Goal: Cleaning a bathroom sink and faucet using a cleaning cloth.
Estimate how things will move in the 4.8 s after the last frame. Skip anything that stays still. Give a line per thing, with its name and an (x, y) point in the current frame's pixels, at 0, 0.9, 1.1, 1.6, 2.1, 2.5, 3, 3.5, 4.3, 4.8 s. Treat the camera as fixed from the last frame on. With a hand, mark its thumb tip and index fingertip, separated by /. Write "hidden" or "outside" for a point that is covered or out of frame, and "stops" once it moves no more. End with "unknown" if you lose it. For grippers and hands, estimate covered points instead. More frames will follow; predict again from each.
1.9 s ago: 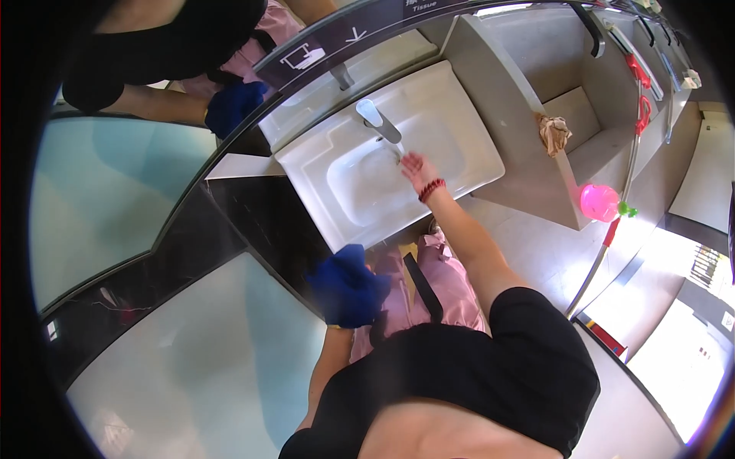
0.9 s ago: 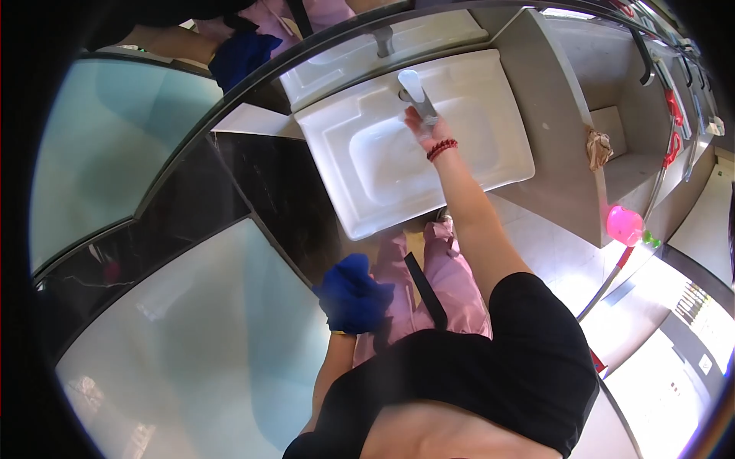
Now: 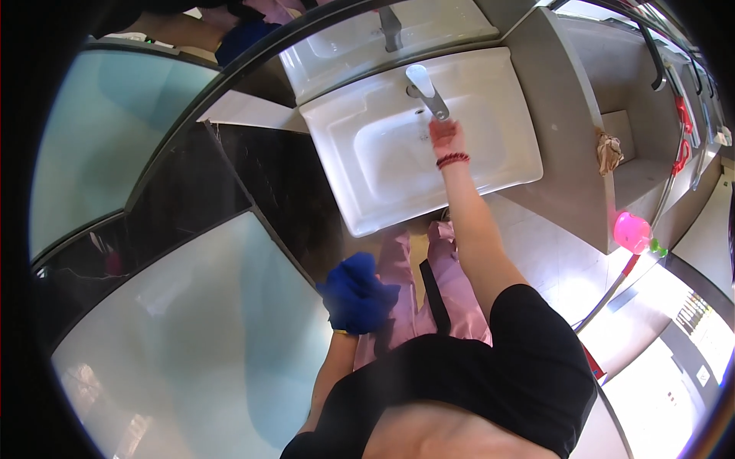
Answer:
blue cleaning cloth: (357, 295) (347, 294) (343, 296) (349, 294) (355, 286) (368, 286) (447, 254) (446, 238) outside (220, 33)
left hand: (387, 282)/(374, 271) (375, 284)/(359, 274) (373, 286)/(357, 273) (376, 288)/(359, 274) (402, 233)/(387, 227) (457, 176)/(442, 159) (561, 224)/(559, 201) (494, 258)/(512, 221) (111, 328)/(69, 325) unknown
right hand: (454, 122)/(443, 117) (415, 143)/(407, 149) (452, 123)/(442, 120) (429, 143)/(420, 143) (389, 162)/(393, 147) (361, 183)/(360, 171) (369, 229)/(360, 206) (465, 201)/(432, 193) unknown

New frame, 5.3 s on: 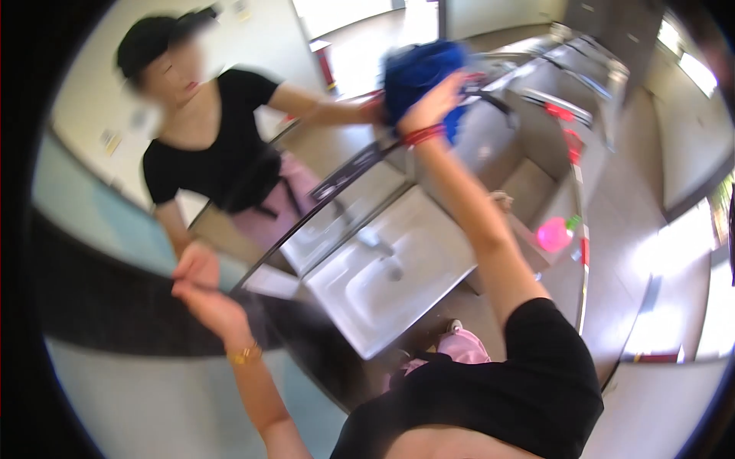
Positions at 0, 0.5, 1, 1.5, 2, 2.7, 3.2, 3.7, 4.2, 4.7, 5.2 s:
blue cleaning cloth: (427, 87) (471, 58) (434, 79) (464, 65) (243, 242) (518, 66) (440, 264) (514, 349) (589, 388) (566, 376) (580, 367)
chrome faucet lever: (369, 238) (369, 238) (369, 238) (369, 238) (369, 238) (369, 238) (369, 238) (369, 238) (369, 238) (369, 252) (368, 252)
right hand: (422, 89)/(448, 73) (460, 57)/(477, 31) (420, 71)/(413, 57) (448, 67)/(464, 44) (231, 261)/(208, 253) (526, 62)/(527, 53) (425, 246)/(436, 250) (522, 361)/(512, 351) (583, 392)/(586, 377) (575, 375)/(573, 361) (603, 363)/(592, 349)

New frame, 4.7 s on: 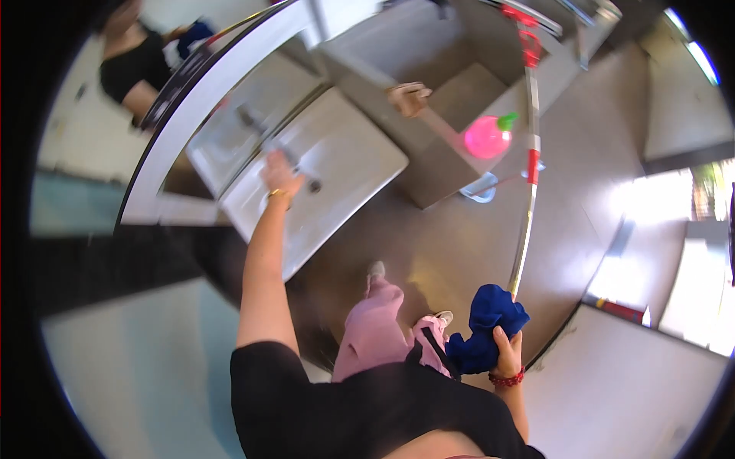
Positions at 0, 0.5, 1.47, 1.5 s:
blue cleaning cloth: (488, 325) (504, 319) (545, 298) (547, 294)
chrome faucet lever: (276, 154) (278, 154) (491, 294) (491, 294)
left hand: (306, 173)/(281, 149) (303, 181)/(291, 157) (561, 284)/(556, 278) (563, 282)/(558, 273)
right hand: (499, 327)/(502, 306) (537, 323)/(527, 298) (564, 315)/(569, 307) (567, 311)/(570, 304)

